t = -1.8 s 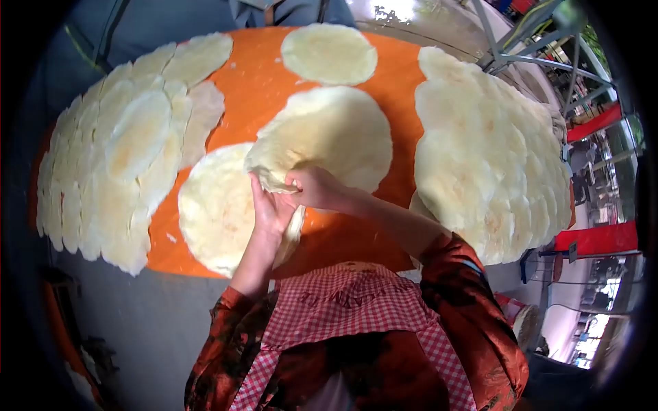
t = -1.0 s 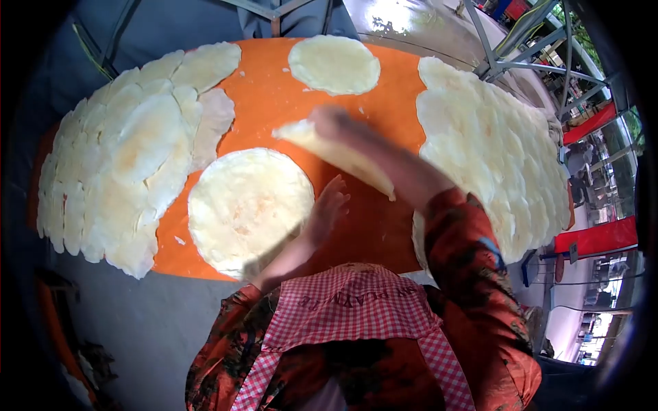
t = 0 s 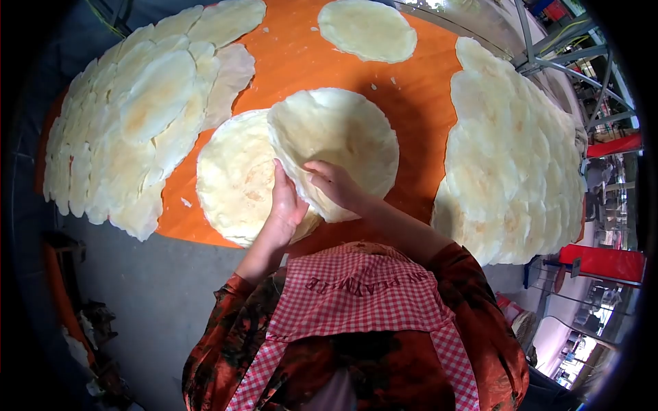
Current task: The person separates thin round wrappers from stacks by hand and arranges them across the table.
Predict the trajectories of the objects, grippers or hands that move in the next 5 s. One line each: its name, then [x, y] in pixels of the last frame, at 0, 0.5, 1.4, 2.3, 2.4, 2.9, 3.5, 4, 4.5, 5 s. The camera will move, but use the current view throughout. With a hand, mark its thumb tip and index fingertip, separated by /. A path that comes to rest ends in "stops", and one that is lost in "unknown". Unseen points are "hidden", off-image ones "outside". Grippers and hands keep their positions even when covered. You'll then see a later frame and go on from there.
thin round wrapper: [335, 149] [336, 146] [295, 155] [318, 126] [320, 124] [425, 51] [454, 94] [447, 103] stops
thin round wrapper: hidden hidden [340, 122] [459, 40] [438, 45] stops
thin round wrapper: [367, 30] [367, 30] [367, 30] [367, 30] [367, 30] [367, 30] [367, 30] [366, 27] [299, 4] [304, 165]
left hand: [277, 160]/[303, 155] [293, 163]/[301, 155] [264, 160]/[266, 160] [259, 152]/[254, 145] [267, 151]/[261, 143] [369, 75]/[365, 64] [381, 157]/[381, 146] [379, 155]/[379, 145] [321, 112]/[338, 109] [260, 180]/[283, 173]
right hand: [309, 179]/[307, 170] [321, 166]/[323, 170] [385, 114]/[386, 115] [499, 48]/[498, 47] [476, 71]/[479, 69] [431, 69]/[427, 64] [411, 71]/[412, 73] [387, 33]/[392, 35] [381, 22]/[372, 11] [270, 225]/[266, 187]

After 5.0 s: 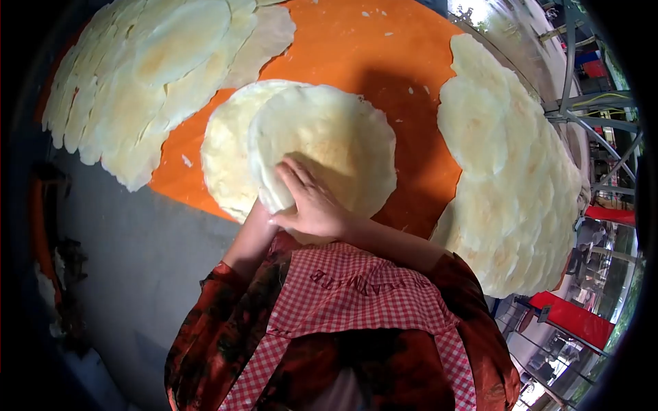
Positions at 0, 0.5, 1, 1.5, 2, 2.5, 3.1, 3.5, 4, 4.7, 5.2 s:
thin round wrapper: [324, 152] [330, 160] [342, 157] [343, 154] [348, 156] [257, 139] [257, 147] [279, 110] [430, 81] stops
thin round wrapper: hidden hidden hidden hidden hidden [398, 123] [437, 22] [420, 21] stops
thin round wrapper: [228, 152] [228, 152] [228, 152] [228, 152] [228, 152] [228, 152] [228, 152] [228, 152] [228, 152] [283, 143] [297, 150]
left hand: [275, 157]/[301, 155] [262, 174]/[295, 165] [281, 169]/[299, 163] [302, 177]/[306, 170] [304, 182]/[305, 169] [199, 154]/[198, 142] [213, 164]/[210, 149] [298, 91]/[284, 77] [362, 148]/[366, 140] [242, 201]/[248, 197] [223, 175]/[256, 155]
right hand: [279, 211]/[285, 169] [295, 211]/[296, 179] [326, 182]/[330, 178] [305, 192]/[318, 174] [321, 184]/[316, 177] [466, 149]/[460, 141] [501, 32]/[499, 29] [380, 161]/[380, 106] [475, 132]/[481, 127] [337, 114]/[334, 114] [273, 222]/[274, 211]

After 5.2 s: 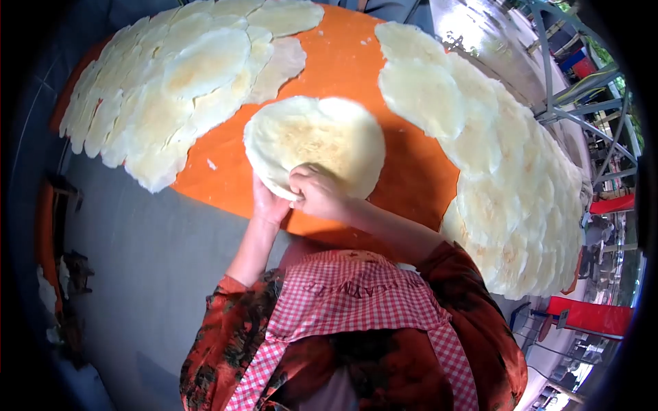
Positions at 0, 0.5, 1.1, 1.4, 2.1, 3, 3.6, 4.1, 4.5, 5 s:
thin round wrapper: [315, 146] [362, 157] [240, 148] [234, 144] [237, 146] [263, 157] [247, 146] [227, 141] [225, 139] [234, 143]
thin round wrapper: hidden hidden hidden hidden hidden [384, 183] [398, 209] [396, 219] stops
left hand: [254, 159]/[281, 146] [271, 163]/[299, 158] [234, 152]/[258, 148] [249, 164]/[256, 150] [248, 160]/[262, 147] [203, 164]/[213, 161] [207, 171]/[217, 163] [207, 172]/[216, 159] [206, 163]/[215, 151] [210, 168]/[217, 155]
right hand: [296, 198]/[297, 189] [304, 198]/[306, 188] [248, 179]/[259, 175] [247, 178]/[259, 172] [261, 173]/[263, 171] [429, 202]/[429, 197] [405, 201]/[417, 192] [222, 168]/[227, 169] [218, 166]/[226, 166] [220, 173]/[225, 168]

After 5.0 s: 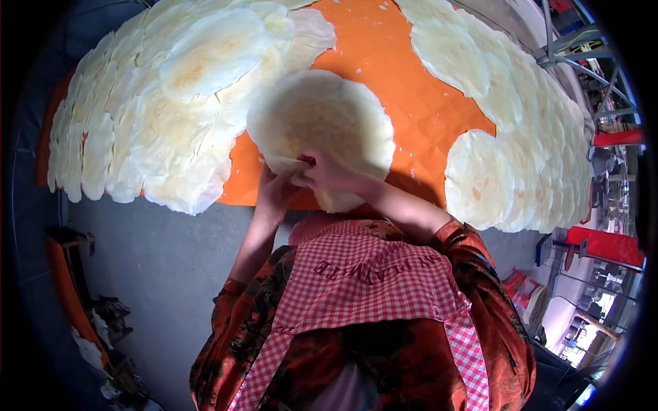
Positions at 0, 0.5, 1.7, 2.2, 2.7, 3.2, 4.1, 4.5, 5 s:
thin round wrapper: [322, 136] [287, 153] [333, 146] [337, 148] [377, 43] outside stops
thin round wrapper: hidden [357, 93] [473, 116] stops
left hand: [288, 169]/[288, 152] [252, 164]/[252, 156] [317, 152]/[318, 150] [315, 143]/[310, 146] [305, 130]/[301, 130] [315, 132]/[312, 129] [322, 140]/[317, 138] [314, 152]/[315, 145] [197, 259]/[196, 256]
right hand: [300, 172]/[300, 165] [403, 94]/[399, 98] [340, 170]/[333, 150] [325, 164]/[320, 156] outside [403, 11]/[402, 12] [392, 148]/[390, 149] [374, 192]/[370, 187] [373, 188]/[375, 183]

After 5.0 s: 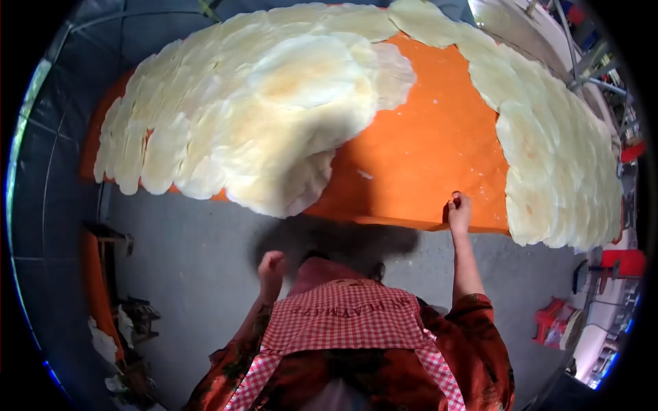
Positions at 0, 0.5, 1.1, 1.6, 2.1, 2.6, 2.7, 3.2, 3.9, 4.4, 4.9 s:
bunch of thin round wrappers: [304, 71] [299, 71] [294, 56] [271, 67] [260, 122] [268, 64] [252, 56] [315, 36] [387, 153] [390, 122] [388, 121]
thin round wrapper: hidden hidden hidden hidden hidden [297, 115] [297, 115] [297, 115] [299, 95] [303, 102] [308, 102]
left hand: [282, 261]/[282, 257] [209, 203]/[209, 199] [211, 191]/[212, 186] [210, 169]/[214, 167] [206, 158]/[217, 156] [196, 143]/[207, 141] [194, 146]/[206, 145] [246, 135]/[246, 138] [258, 101]/[261, 104] [259, 96]/[262, 98] [268, 95]/[275, 94]
right hand: [452, 201]/[454, 197] [287, 111]/[280, 92] [296, 52]/[294, 51] [262, 26]/[266, 26] [211, 164]/[206, 137] [213, 43]/[213, 44] [194, 47]/[193, 45] [287, 9]/[294, 3] [376, 79]/[379, 72] [378, 76]/[388, 71] [363, 58]/[374, 49]

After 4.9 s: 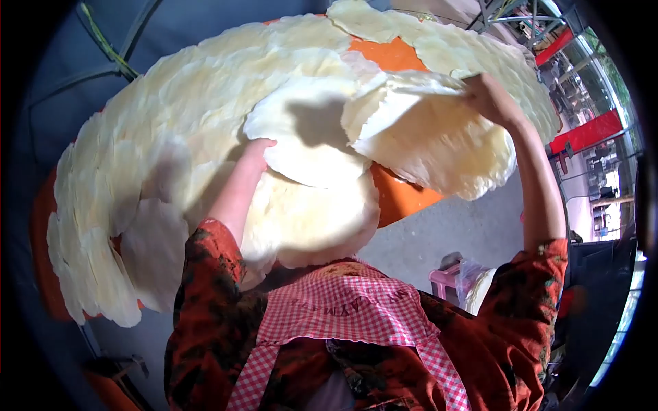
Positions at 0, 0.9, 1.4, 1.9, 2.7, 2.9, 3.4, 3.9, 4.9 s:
bunch of thin round wrappers: [432, 132] [302, 170] [293, 177] [280, 124] [317, 183] [304, 183] [285, 105] [216, 215] [239, 162]
thin round wrapper: [306, 132] [297, 150] hidden hidden hidden hidden hidden hidden hidden
left hand: [273, 138]/[273, 134] [310, 197]/[309, 197] [304, 224]/[303, 224] [286, 265]/[290, 266] [306, 245]/[313, 236] [287, 272]/[290, 262] [229, 281]/[234, 271] [221, 279]/[225, 267] [192, 180]/[214, 150]
right hand: [463, 98]/[467, 90] [335, 219]/[331, 211] [340, 208]/[332, 204] [339, 112]/[320, 105] [345, 243]/[340, 221] [352, 208]/[345, 187] [247, 67]/[251, 61] [248, 268]/[231, 253] [287, 256]/[258, 247]

